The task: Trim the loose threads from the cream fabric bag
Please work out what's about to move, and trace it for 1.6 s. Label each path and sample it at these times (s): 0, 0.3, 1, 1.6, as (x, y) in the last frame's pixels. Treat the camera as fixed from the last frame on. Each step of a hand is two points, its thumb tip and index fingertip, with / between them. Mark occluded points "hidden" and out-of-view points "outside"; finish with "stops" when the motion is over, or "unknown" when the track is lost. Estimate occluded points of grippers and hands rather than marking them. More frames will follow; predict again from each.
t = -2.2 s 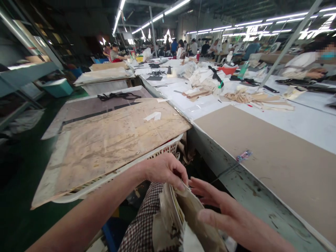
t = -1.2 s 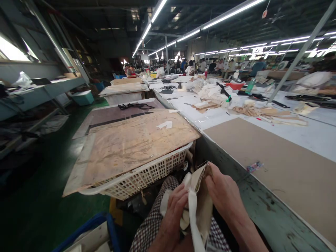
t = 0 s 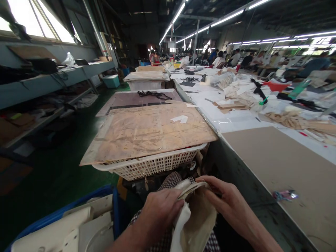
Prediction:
cream fabric bag: (195, 218) (191, 215) (193, 222) (194, 246)
left hand: (182, 202)/(184, 198) (185, 190)/(180, 201) (192, 202)/(188, 208) (190, 225)/(189, 229)
right hand: (204, 189)/(195, 181) (213, 206)/(204, 196) (210, 203)/(203, 204) (197, 219)/(191, 219)

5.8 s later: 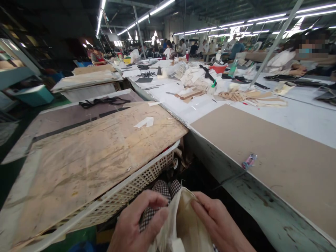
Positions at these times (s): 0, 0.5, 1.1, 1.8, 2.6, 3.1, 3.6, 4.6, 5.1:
cream fabric bag: (182, 225) (172, 219) (169, 201) (167, 209) (169, 214) (173, 221) (179, 229) (181, 238) (175, 246)
right hand: (191, 201)/(190, 213) (177, 192)/(176, 202) (171, 181)/(172, 190) (173, 184)/(171, 187) (176, 186)/(171, 190) (179, 189)/(176, 193) (185, 193)/(183, 198) (186, 203)/(184, 207) (184, 204)/(183, 210)

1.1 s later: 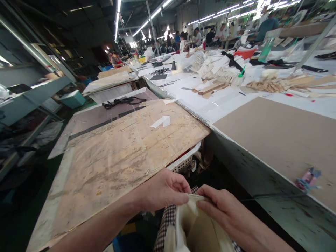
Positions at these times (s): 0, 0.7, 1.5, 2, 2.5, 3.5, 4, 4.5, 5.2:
cream fabric bag: (197, 228) (196, 241) (200, 251) outside outside outside outside outside outside
left hand: (189, 201)/(190, 201) (184, 221)/(191, 206) (187, 215)/(186, 215) (187, 221)/(192, 224) (196, 223)/(202, 230) (196, 228)/(201, 236) (201, 232)/(201, 240) (205, 251)/outside (197, 247)/(198, 242)
right hand: (197, 200)/(198, 209) (202, 205)/(198, 208) (206, 211)/(200, 216) (212, 216)/(206, 218) (220, 223)/(218, 229) (221, 237)/(219, 243) (220, 239)/(219, 248) outside outside

